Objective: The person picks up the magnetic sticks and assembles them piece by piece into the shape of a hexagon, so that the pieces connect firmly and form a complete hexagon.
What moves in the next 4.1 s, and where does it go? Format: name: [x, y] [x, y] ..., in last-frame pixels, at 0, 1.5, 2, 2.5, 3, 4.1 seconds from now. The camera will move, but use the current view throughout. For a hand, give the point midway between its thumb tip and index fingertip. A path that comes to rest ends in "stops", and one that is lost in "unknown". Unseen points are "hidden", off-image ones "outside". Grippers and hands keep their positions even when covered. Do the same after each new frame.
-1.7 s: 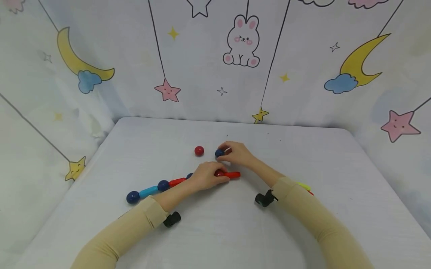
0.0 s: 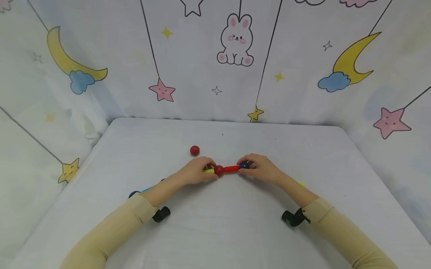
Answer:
chain of magnetic sticks and balls: [207, 172] [205, 161] [203, 161] [200, 163] [196, 167] [192, 193]
dark blue magnetic ball: [244, 166] [257, 163] [254, 163] [250, 161] [245, 161] [241, 163]
left hand: [217, 173] [186, 189] [196, 205] [205, 215] [212, 217] [233, 180]
right hand: [240, 168] [249, 166] [247, 166] [244, 164] [237, 164] [246, 162]

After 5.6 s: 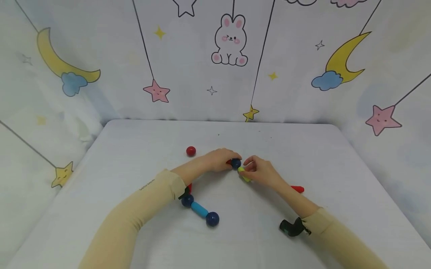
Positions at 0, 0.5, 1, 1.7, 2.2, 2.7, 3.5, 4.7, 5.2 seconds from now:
chain of magnetic sticks and balls: [190, 189] [187, 191] [180, 192] [172, 197] [163, 200] [163, 201] [168, 199] [176, 204] [177, 204]
dark blue magnetic ball: [236, 163] [232, 164] [225, 165] hidden hidden hidden hidden hidden hidden
yellow-green magnetic stick: [244, 175] [240, 173] [232, 174] [222, 174] [211, 175] [211, 175] [215, 171] [226, 168] [228, 168]
red magnetic ball: [191, 151] [191, 151] [191, 151] [191, 151] [191, 151] [196, 150] [230, 169] [235, 173] [236, 172]
left hand: [239, 164] [235, 164] [229, 168] [222, 173] [210, 174] [209, 174] [214, 170] [233, 173] [234, 172]
right hand: [245, 171] [243, 174] [238, 180] [228, 153] [198, 149] [197, 151] [230, 170] [242, 175] [290, 191]

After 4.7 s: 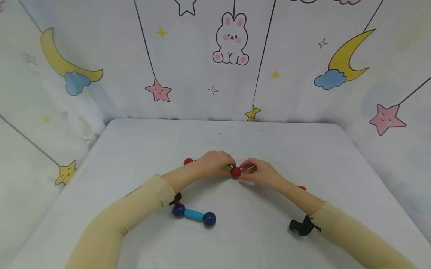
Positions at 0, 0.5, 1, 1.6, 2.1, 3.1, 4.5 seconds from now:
chain of magnetic sticks and balls: [177, 203] [177, 203] [179, 204] [178, 203] [175, 182] [180, 184] [193, 180]
dark blue magnetic ball: hidden hidden hidden hidden [218, 160] [220, 164] [230, 160]
yellow-green magnetic stick: [227, 167] [229, 167] [231, 167] [230, 168] [228, 166] [227, 172] [237, 168]
red magnetic stick: [301, 188] [292, 187] [257, 182] [247, 185] [247, 187] [233, 196] [241, 191]
left hand: [234, 173] [235, 172] [237, 172] [237, 171] [210, 223] [225, 215] [200, 177]
right hand: [243, 174] [291, 191] [257, 184] [249, 181] [245, 184] [236, 196] [245, 187]

